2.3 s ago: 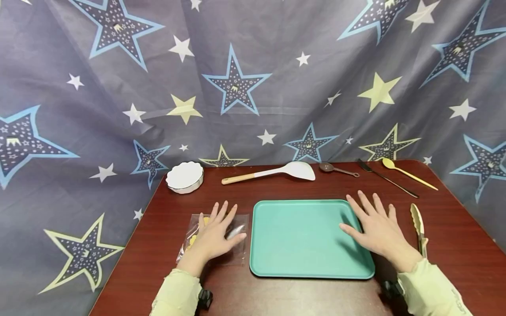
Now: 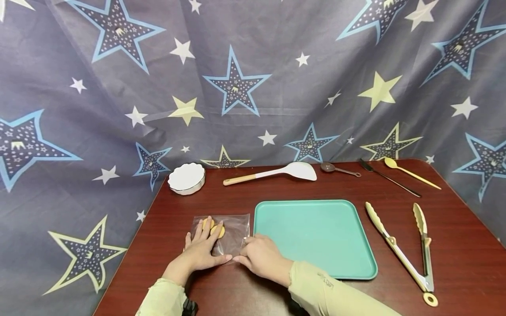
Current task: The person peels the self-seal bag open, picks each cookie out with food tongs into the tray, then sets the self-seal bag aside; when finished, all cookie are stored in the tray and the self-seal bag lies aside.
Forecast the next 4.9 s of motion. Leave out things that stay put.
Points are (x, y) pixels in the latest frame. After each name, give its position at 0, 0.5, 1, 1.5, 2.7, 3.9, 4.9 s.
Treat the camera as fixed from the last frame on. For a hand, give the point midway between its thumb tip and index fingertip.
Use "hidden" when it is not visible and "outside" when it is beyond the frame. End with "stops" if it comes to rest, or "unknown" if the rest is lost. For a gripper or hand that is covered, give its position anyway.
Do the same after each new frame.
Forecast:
right hand: (234, 259) (238, 258) (239, 257) (240, 254) (239, 247) (239, 241) (245, 239)

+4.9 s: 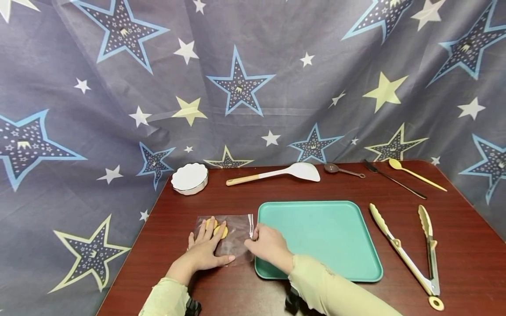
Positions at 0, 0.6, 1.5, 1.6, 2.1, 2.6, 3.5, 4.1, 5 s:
right hand: (248, 240) (250, 237) (245, 231) (248, 231) (256, 228) (248, 226) (253, 223) (251, 232) (250, 235)

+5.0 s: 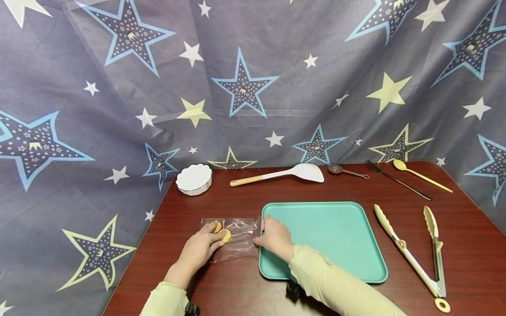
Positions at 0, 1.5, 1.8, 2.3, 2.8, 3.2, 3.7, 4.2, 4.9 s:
left hand: (220, 237) (210, 229) stops
right hand: (254, 235) (244, 243) (243, 238) (249, 236) (256, 231) (285, 224) (343, 221) (395, 229) (419, 250)

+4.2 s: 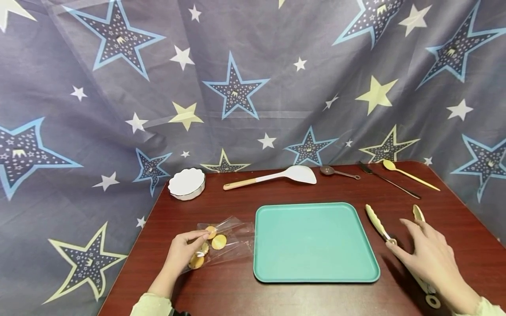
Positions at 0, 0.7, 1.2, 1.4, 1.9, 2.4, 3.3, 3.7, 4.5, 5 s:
yellow food tongs: (405, 248) (411, 252) (412, 246) (414, 244) (402, 230) (355, 226) (299, 236) (287, 237) (260, 238) (254, 240)
right hand: (386, 228) (410, 248) (412, 252) (414, 248) (394, 237) (353, 227) (296, 238) (283, 239) (257, 238) (251, 239)

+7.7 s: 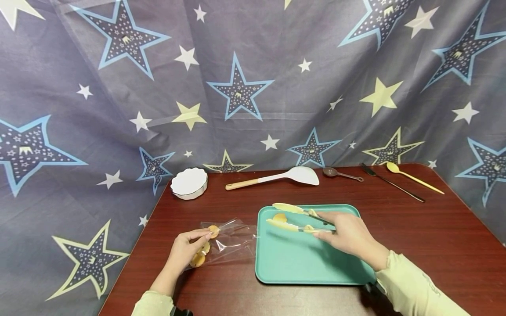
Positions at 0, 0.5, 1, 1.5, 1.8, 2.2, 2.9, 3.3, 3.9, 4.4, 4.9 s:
yellow food tongs: (312, 222) (293, 232) (276, 239) (259, 238) (251, 242) (245, 245) (243, 246) (253, 242) (294, 234) (337, 226) (347, 228)
flower-shaped yellow cookie: (206, 248) (206, 248) (206, 248) (206, 248) (206, 248) (206, 248) (204, 248) (213, 244) (247, 230) (289, 215) (302, 218)
right hand: (309, 222) (290, 233) (273, 239) (257, 239) (248, 242) (242, 245) (239, 245) (250, 242) (291, 234) (332, 227) (344, 231)

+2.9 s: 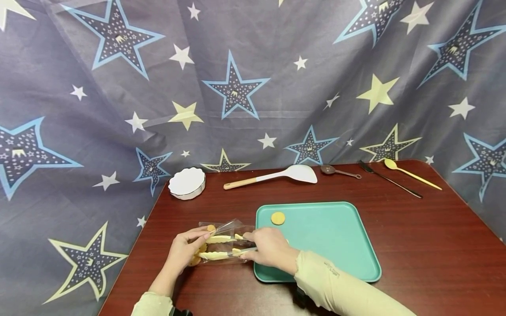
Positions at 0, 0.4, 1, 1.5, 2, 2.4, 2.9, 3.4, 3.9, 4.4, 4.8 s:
yellow food tongs: (241, 245) (252, 241) (292, 232) (335, 224) (345, 226) (342, 225) (308, 232) (279, 239) (258, 240) (249, 239) (243, 241)
flower-shaped yellow cookie: (202, 248) (211, 243) (245, 229) (287, 213) (300, 216) stops
right hand: (237, 245) (249, 241) (289, 233) (330, 225) (342, 228) (338, 227) (305, 233) (277, 239) (256, 240) (246, 240) (242, 244)

